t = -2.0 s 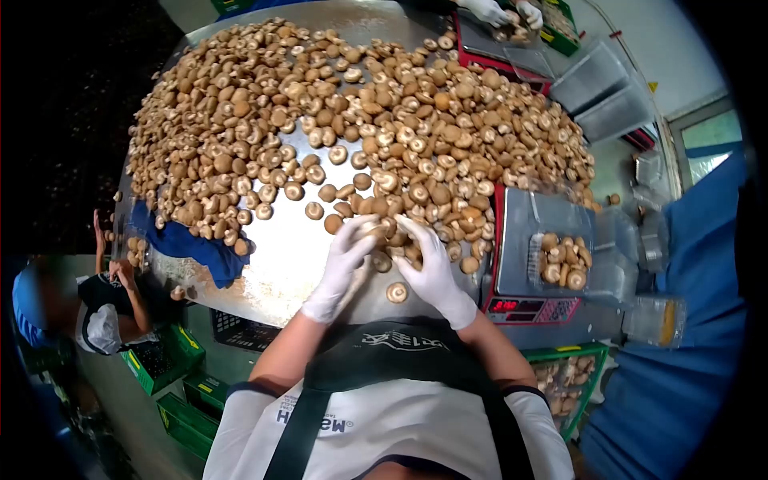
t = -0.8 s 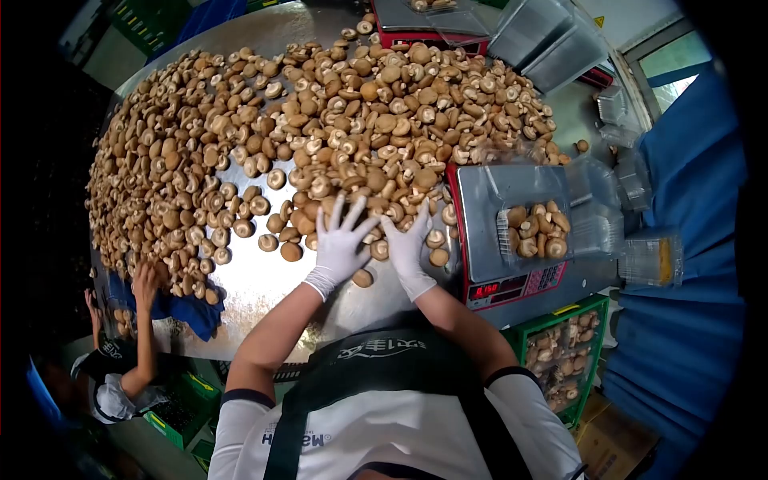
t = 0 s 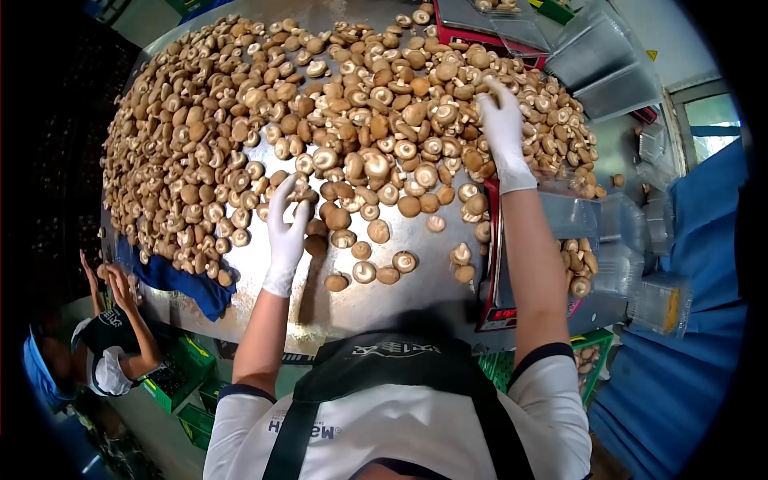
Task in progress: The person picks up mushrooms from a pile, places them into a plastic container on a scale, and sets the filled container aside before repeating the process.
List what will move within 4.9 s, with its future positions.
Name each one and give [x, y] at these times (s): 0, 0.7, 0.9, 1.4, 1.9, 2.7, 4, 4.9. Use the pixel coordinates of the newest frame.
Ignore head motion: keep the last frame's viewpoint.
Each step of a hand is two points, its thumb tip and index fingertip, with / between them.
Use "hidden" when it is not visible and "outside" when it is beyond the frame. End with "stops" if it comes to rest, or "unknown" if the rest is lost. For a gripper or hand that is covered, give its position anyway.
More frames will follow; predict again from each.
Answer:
handful of brown mushrooms: hidden hidden [362, 262] [311, 278] [332, 272] [366, 261] [358, 268] [364, 309]
left hand: [306, 205]/[294, 178] [384, 275]/[367, 239] [377, 265]/[361, 235] [298, 258]/[309, 251] [322, 162]/[303, 143] [368, 255]/[372, 239] [344, 248]/[366, 246] [357, 293]/[373, 291]
right hand: [480, 95]/[487, 80] [424, 186]/[418, 166] [425, 181]/[429, 163] [368, 196]/[362, 181] [412, 169]/[416, 152] [448, 187]/[465, 161] [421, 247]/[425, 214] [394, 311]/[393, 300]

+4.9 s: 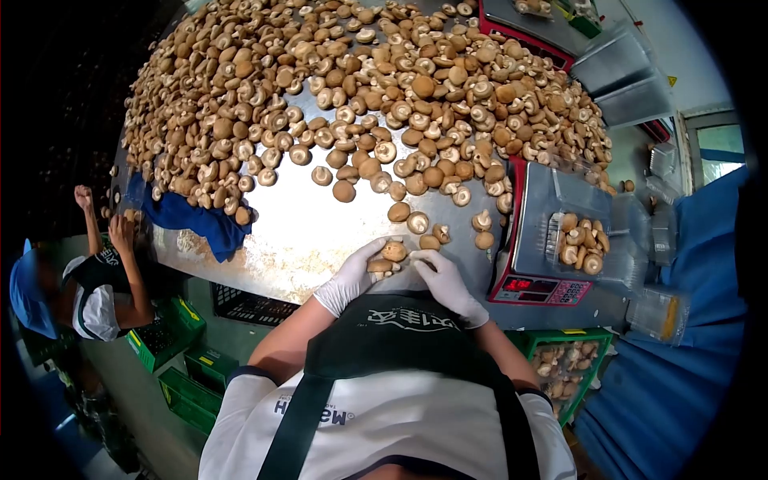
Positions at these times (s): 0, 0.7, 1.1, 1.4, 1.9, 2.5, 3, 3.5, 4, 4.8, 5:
handful of brown mushrooms: [386, 258] [366, 257] [366, 252] [358, 257] [382, 242] [370, 232] [365, 237] [330, 240] [316, 211] [329, 193] [315, 205]
left hand: [382, 240]/[397, 242] [367, 229]/[374, 218] [365, 226]/[377, 217] [358, 231]/[370, 223] [381, 227]/[396, 221] [359, 221]/[376, 209] [354, 220]/[376, 211] [324, 231]/[334, 219] [324, 214]/[317, 193] [318, 174]/[331, 161] [307, 192]/[324, 179]
right hand: [416, 264]/[415, 254] [426, 229]/[422, 217] [411, 171]/[414, 149] [469, 165]/[479, 139] [409, 191]/[410, 181] [433, 160]/[421, 158] [365, 207]/[362, 198] [360, 146]/[358, 135] [327, 74]/[333, 65] [328, 172]/[324, 152] [338, 112]/[332, 100]

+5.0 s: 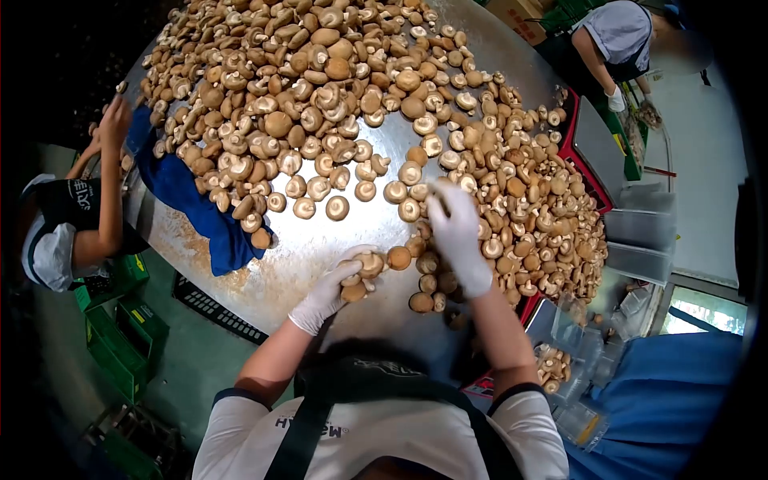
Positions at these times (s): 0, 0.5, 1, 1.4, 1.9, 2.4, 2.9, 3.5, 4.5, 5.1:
handful of brown mushrooms: [360, 277] [368, 280] [370, 280] [342, 253] [336, 250] [337, 251] [335, 250] [335, 249] [336, 248] [332, 267]
small brown mushroom: hidden hidden hidden hidden hidden hidden hidden hidden [421, 137] [211, 321]
round brown mushroom: hidden hidden hidden hidden hidden hidden [477, 128] [463, 187] hidden hidden
left hand: [359, 262]/[375, 250] [366, 265]/[378, 249] [357, 265]/[379, 258] [322, 236]/[345, 228] [311, 235]/[343, 232] [313, 231]/[346, 229] [312, 232]/[345, 229] [314, 233]/[344, 228] [315, 230]/[344, 227] [306, 262]/[324, 256]
right hand: [432, 199]/[432, 182] [470, 216]/[479, 196] [439, 155]/[450, 123] [451, 223]/[453, 206] [388, 145]/[397, 113] [443, 156]/[443, 147] [497, 121]/[481, 109] [470, 160]/[447, 152] [426, 141]/[427, 128] [259, 285]/[251, 267]

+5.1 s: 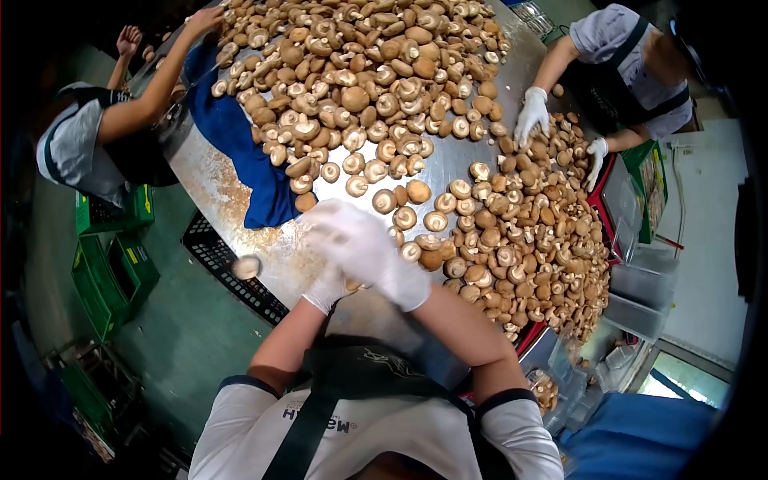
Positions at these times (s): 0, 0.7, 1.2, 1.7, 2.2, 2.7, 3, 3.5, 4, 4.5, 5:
handful of brown mushrooms: [371, 249] [360, 268] [494, 353] [563, 399] [541, 393] [555, 400] [565, 394] [470, 403] [450, 379] [438, 380] [442, 375]
large shiitake mushroom: hidden [434, 202] [516, 343] [562, 421] [547, 412] hidden hidden hidden hidden hidden hidden
brown-capped mushroom: hidden hidden hidden hidden hidden hidden hidden hidden [543, 407] [543, 419] [446, 374]
left hand: [342, 239]/[358, 238] [344, 246]/[370, 251] [502, 346]/[511, 320] [566, 409]/[573, 391] [552, 398]/[557, 381] [554, 409]/[561, 397] [569, 402]/[571, 394] [492, 391]/[488, 386] [452, 386]/[459, 373] [430, 385]/[452, 372] [438, 386]/[458, 362]
right hand: [310, 242]/[306, 222] [436, 212]/[421, 201] [507, 355]/[518, 333] [555, 422]/[568, 416] [538, 418]/[559, 417] [557, 411]/[573, 404] [568, 406]/[585, 404] [499, 415]/[514, 408] [485, 408]/[497, 399] [539, 420]/[556, 420] [447, 383]/[456, 375]

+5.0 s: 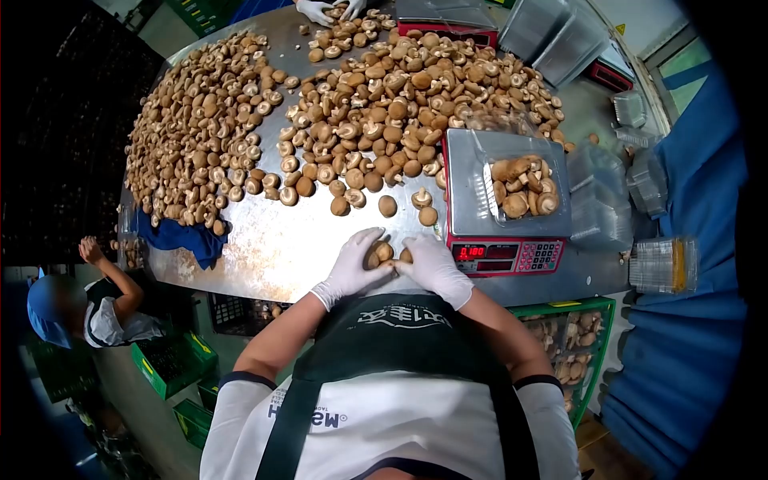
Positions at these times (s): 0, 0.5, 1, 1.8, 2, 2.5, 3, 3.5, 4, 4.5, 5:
tan mushroom with thick stem: hidden hidden hidden hidden hidden [487, 208] [465, 222] [451, 228] [422, 237] [385, 229] [385, 229]
pale shiitake mushroom: hidden hidden [361, 204] [361, 204] [361, 204] [361, 204] [374, 195] [368, 194] [369, 233] [365, 235] [342, 227]
tan shiitake mushroom: hidden hidden hidden hidden hidden hidden hidden hidden [393, 191] [393, 191] [377, 202]
left hand: [388, 267]/[383, 232] [390, 222]/[391, 199] [351, 222]/[351, 208] [336, 231]/[334, 216] [337, 229]/[334, 215] [364, 230]/[359, 220] [369, 192]/[368, 180] [365, 194]/[360, 183] [357, 220]/[364, 215] [369, 249]/[363, 227] [333, 221]/[346, 229]
right hand: [402, 260]/[408, 247] [406, 220]/[402, 204] [424, 291]/[420, 276] [536, 188]/[543, 171] [545, 186]/[551, 168] [490, 222]/[500, 196] [469, 237]/[479, 211] [454, 244]/[464, 217] [430, 242]/[433, 216] [389, 216]/[387, 200] [379, 199]/[381, 196]

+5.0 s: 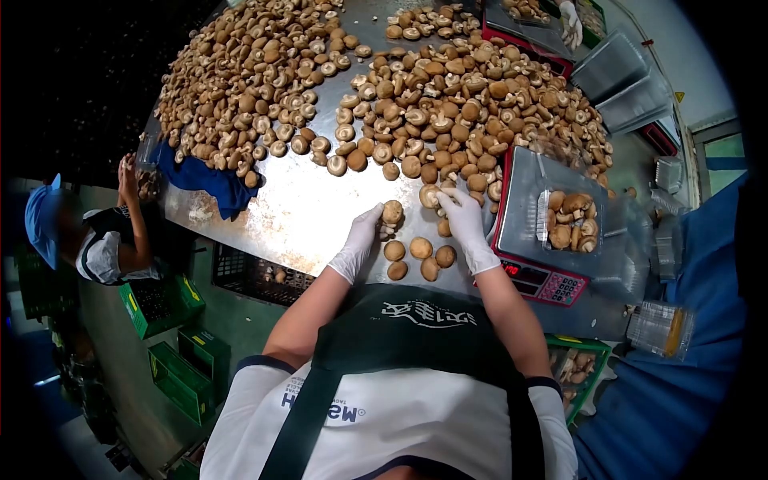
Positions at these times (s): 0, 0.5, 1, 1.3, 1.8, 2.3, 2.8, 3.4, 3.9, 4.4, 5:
pale shiitake mushroom: [391, 212] [394, 226] [332, 222] [238, 263] hidden hidden hidden hidden hidden hidden hidden
tan shiitake mushroom: [430, 196] [412, 227] [443, 229] stops
small pale mushroom: hidden hidden hidden hidden [399, 171] [414, 185] [421, 209] [573, 208] hidden hidden hidden
left hand: [380, 204]/[391, 214] [393, 218]/[393, 222] [319, 215]/[330, 217] [229, 267]/[238, 263] [381, 194]/[388, 183] [425, 192]/[426, 185] [425, 209]/[425, 202] [565, 226]/[584, 210] [580, 244]/[607, 223] [566, 222]/[579, 198] [533, 132]/[520, 127]
right hand: [437, 194]/[437, 192] [426, 236]/[423, 224] [451, 243]/[449, 230] [463, 252]/[462, 239] [465, 281]/[461, 271] [585, 290]/[584, 275] [588, 275]/[586, 260] [595, 293]/[595, 279] [591, 230]/[605, 212] [603, 232]/[606, 223] [611, 296]/[615, 284]

